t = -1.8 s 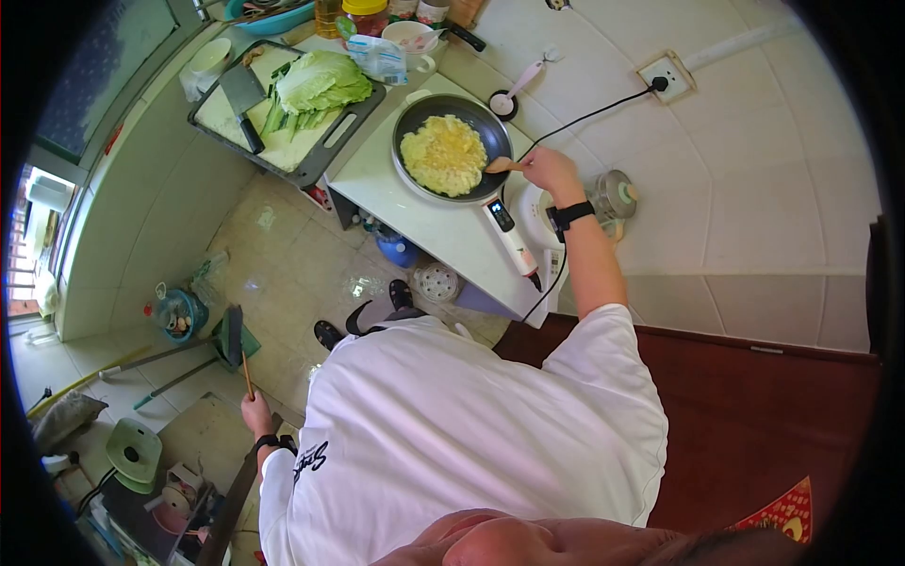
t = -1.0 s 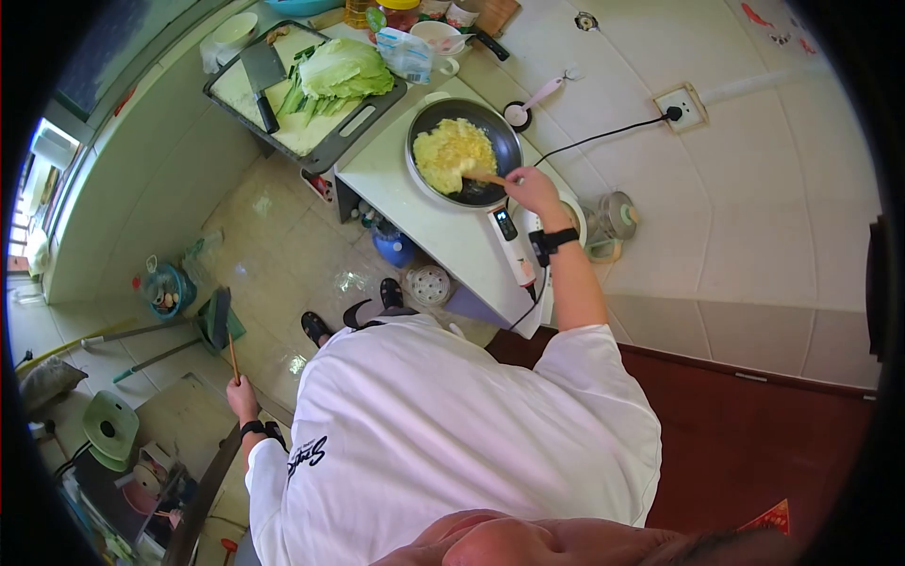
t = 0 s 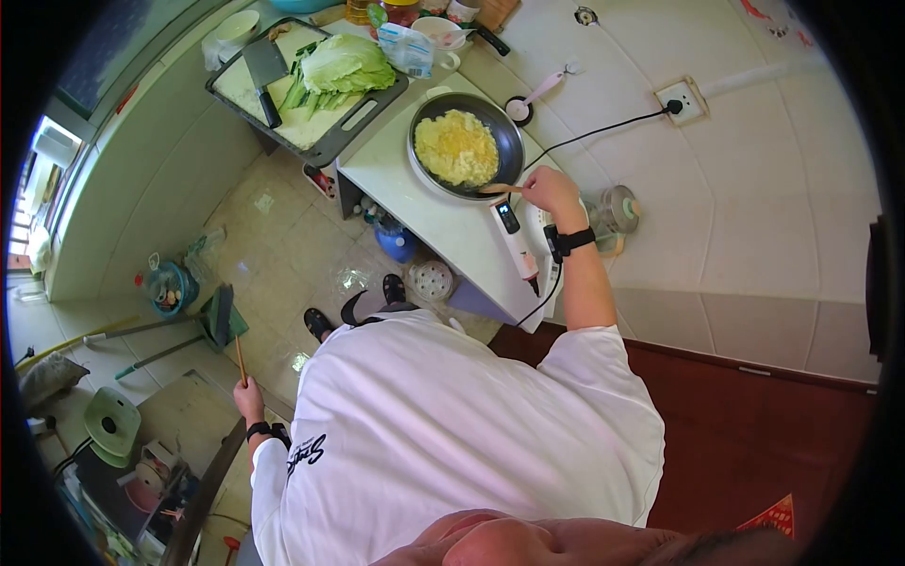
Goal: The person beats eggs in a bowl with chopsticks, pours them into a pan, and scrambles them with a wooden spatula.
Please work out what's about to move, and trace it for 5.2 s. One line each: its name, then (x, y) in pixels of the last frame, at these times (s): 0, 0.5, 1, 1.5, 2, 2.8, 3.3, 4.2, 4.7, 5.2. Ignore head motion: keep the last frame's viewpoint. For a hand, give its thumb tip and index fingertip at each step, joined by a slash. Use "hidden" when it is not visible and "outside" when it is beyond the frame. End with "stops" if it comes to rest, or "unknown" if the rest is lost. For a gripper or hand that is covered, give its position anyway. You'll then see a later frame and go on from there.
wooden spatula: (506, 188) (518, 181) (523, 174) (535, 155) (511, 115) (476, 126) (464, 138) (482, 142) (496, 195) (467, 192)
pair of wooden chopsticks: (240, 362) (244, 365) (246, 369) (231, 354) (240, 374) (245, 377) (239, 374) (235, 368) (226, 366) (201, 344)
yellow scrambled eggs: (455, 147) (455, 147) (455, 147) (455, 147) (455, 147) (455, 153) (458, 163) (472, 162) (462, 158) (458, 154)
left hand: (249, 377)/(251, 384) (252, 380)/(255, 387) (251, 382)/(256, 393) (240, 359)/(240, 366) (245, 385)/(246, 381) (252, 387)/(253, 384) (244, 381)/(248, 382) (238, 375)/(242, 376) (228, 374)/(230, 374) (203, 351)/(206, 353)
right hand: (526, 190)/(525, 189) (537, 182)/(538, 181) (539, 172)/(540, 170) (553, 156)/(551, 153) (536, 119)/(530, 117) (489, 120)/(490, 123) (494, 144)/(485, 143) (511, 158)/(501, 151) (537, 197)/(524, 193) (478, 201)/(472, 195)

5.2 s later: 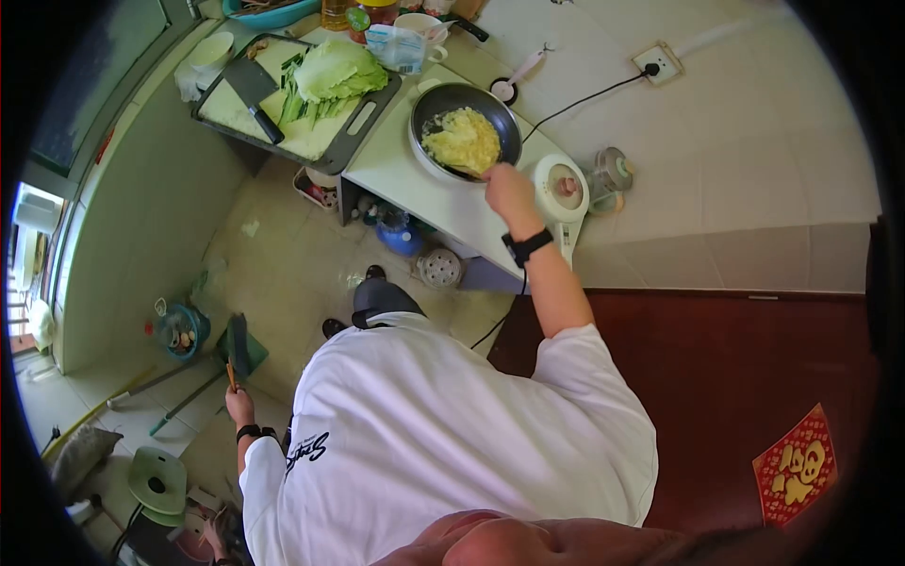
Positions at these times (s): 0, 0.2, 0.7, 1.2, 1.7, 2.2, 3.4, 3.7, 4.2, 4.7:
wooden spatula: (481, 175) (470, 175) (467, 165) (459, 167) (464, 131) (501, 153) (524, 147) (502, 147) (510, 151) (525, 146)
pair of wooden chopsticks: (232, 378) (231, 354) (226, 280) (202, 302) (210, 330) (224, 331) (221, 339) stops
yellow scrambled eggs: (464, 141) (462, 137) (463, 135) (461, 134) (456, 118) (456, 134) stops
left hand: (236, 384)/(239, 386) (233, 361)/(235, 362) (229, 284)/(229, 286) (207, 310)/(208, 312) (215, 336)/(218, 337) (228, 336)/(232, 337) (226, 344)/(229, 344) (228, 352)/(231, 352) (226, 344)/(229, 346) (224, 346)/(227, 347)
right hand: (493, 183)/(486, 178) (490, 196)/(481, 189) (478, 185)/(474, 179) (463, 182)/(463, 183) (476, 147)/(472, 145) (510, 162)/(512, 163) (541, 149)/(542, 143) (526, 152)/(524, 146) (533, 157)/(533, 149) (540, 151)/(543, 145)

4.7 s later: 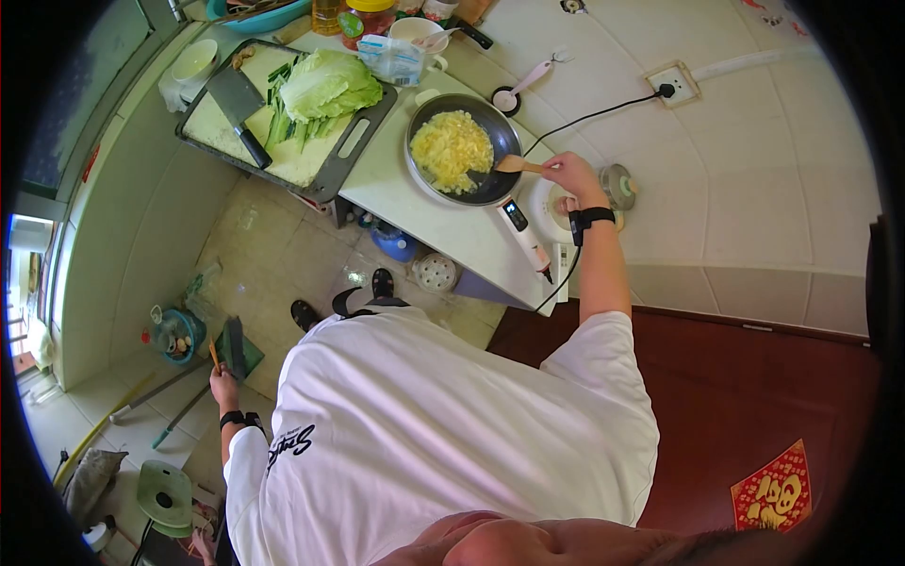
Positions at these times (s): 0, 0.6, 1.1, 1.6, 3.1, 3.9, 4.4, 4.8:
wooden spatula: (527, 167) (491, 137) (494, 149) (497, 154) (491, 183) (485, 150) (520, 151) (483, 142)
pair of wooden chopsticks: (215, 357) (219, 360) (222, 365) (223, 360) (228, 361) (232, 355) (222, 363) (255, 392)
left hand: (221, 362)/(224, 362) (225, 368)/(228, 367) (229, 372)/(232, 371) (229, 367)/(232, 365) (234, 367)/(237, 367) (236, 362)/(238, 362) (229, 371)/(232, 369) (262, 397)/(263, 396)
right hand: (543, 174)/(546, 166) (512, 148)/(501, 144) (512, 159)/(497, 152) (519, 161)/(505, 155) (507, 191)/(504, 185) (502, 161)/(496, 158) (549, 151)/(546, 150) (506, 141)/(503, 142)

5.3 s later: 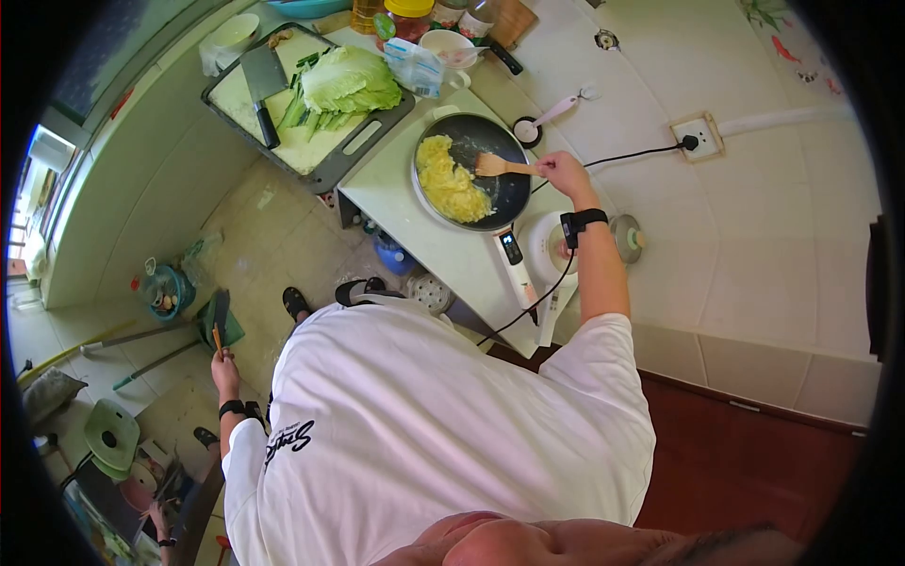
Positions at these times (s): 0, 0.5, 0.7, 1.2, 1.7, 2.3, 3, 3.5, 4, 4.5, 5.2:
wooden spatula: (511, 167) (491, 160) (530, 187) (491, 171) (501, 194) (512, 206) (476, 213) (486, 211) (487, 204) (492, 176) (507, 174)
pair of wooden chopsticks: (219, 342) (206, 360) (207, 359) (206, 345) (205, 345) (205, 337) (201, 320) stops
yellow scrambled eggs: (450, 183) (449, 186) (453, 182) (447, 186) (448, 180) (450, 178) (443, 170) (454, 162) stops
left hand: (224, 349)/(227, 349) (212, 368)/(216, 368) (213, 366)/(216, 366) (210, 352)/(214, 352) (210, 351)/(214, 351) (210, 343)/(213, 343) (206, 327)/(211, 327) stops
right hand: (541, 169)/(540, 166) (527, 164)/(525, 161) (558, 184)/(556, 183) (528, 170)/(527, 168) (528, 196)/(525, 194) (544, 207)/(541, 208) (489, 216)/(498, 221) (506, 207)/(518, 210) (507, 197)/(520, 193) (504, 175)/(514, 166) (519, 166)/(524, 162)

